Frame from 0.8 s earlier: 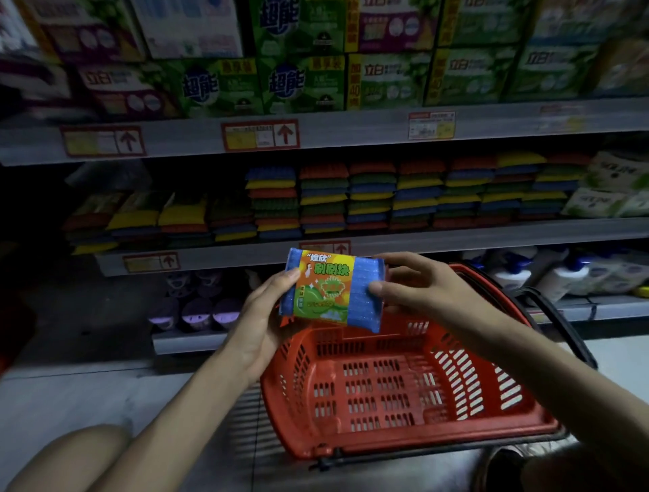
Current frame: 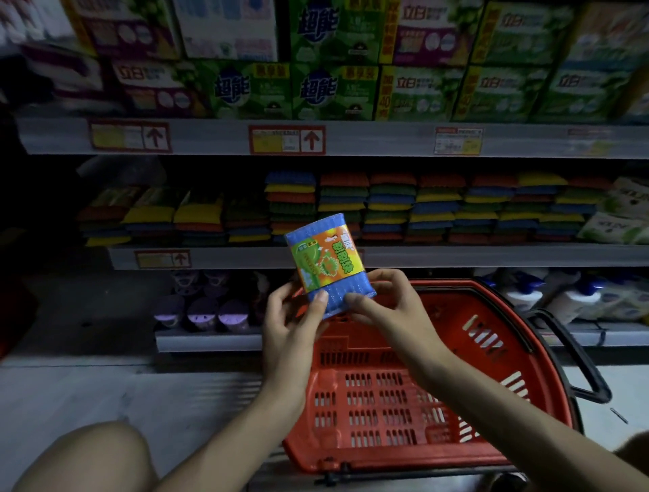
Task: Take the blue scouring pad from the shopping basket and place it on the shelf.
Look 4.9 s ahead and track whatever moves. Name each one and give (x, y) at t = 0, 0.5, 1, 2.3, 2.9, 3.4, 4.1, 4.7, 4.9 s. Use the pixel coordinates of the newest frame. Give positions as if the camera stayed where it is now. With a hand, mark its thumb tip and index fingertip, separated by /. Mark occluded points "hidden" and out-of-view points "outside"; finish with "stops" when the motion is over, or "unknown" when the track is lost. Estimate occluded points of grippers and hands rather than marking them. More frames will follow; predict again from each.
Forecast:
blue scouring pad with green and orange label: (331, 264) (267, 235) (234, 212) (240, 178) stops
left hand: (325, 294)/(308, 280) (253, 261)/(244, 266) (208, 235)/(204, 237) (214, 217)/(207, 200) (225, 219)/(219, 222) (233, 221)/(237, 221) (234, 219)/(233, 220) (255, 216)/(256, 224) (270, 216)/(260, 216)
right hand: (349, 295)/(362, 281) (278, 264)/(286, 252) (256, 265)/(249, 230) (239, 225)/(262, 199) (285, 219)/(283, 229) (286, 217)/(308, 224) (288, 218)/(296, 226) (301, 214)/(331, 223) (326, 211)/(344, 221)

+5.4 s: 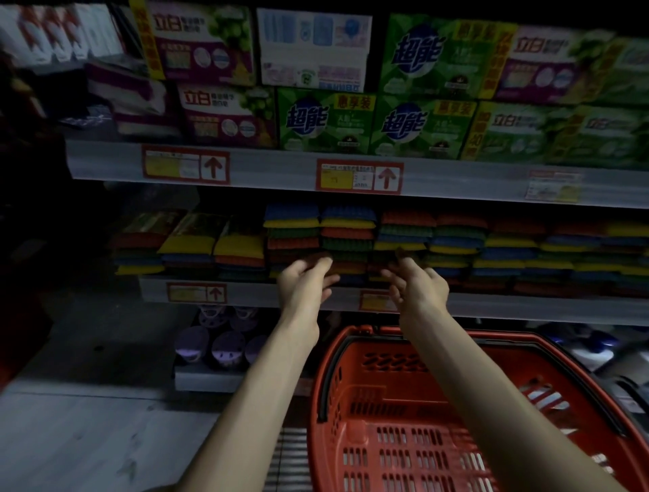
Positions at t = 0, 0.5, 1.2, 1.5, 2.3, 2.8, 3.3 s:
left hand: (328, 260)/(316, 256) (282, 256)/(285, 259) (278, 252)/(283, 257) (276, 253)/(279, 253) (314, 272)/(317, 270) (364, 329)/(350, 288) (426, 421)/(392, 315)
right hand: (395, 257)/(404, 266) (351, 256)/(364, 267) (349, 254)/(364, 260) (351, 255)/(371, 259) (356, 275)/(354, 280) (394, 303)/(407, 272) (507, 415)/(531, 293)

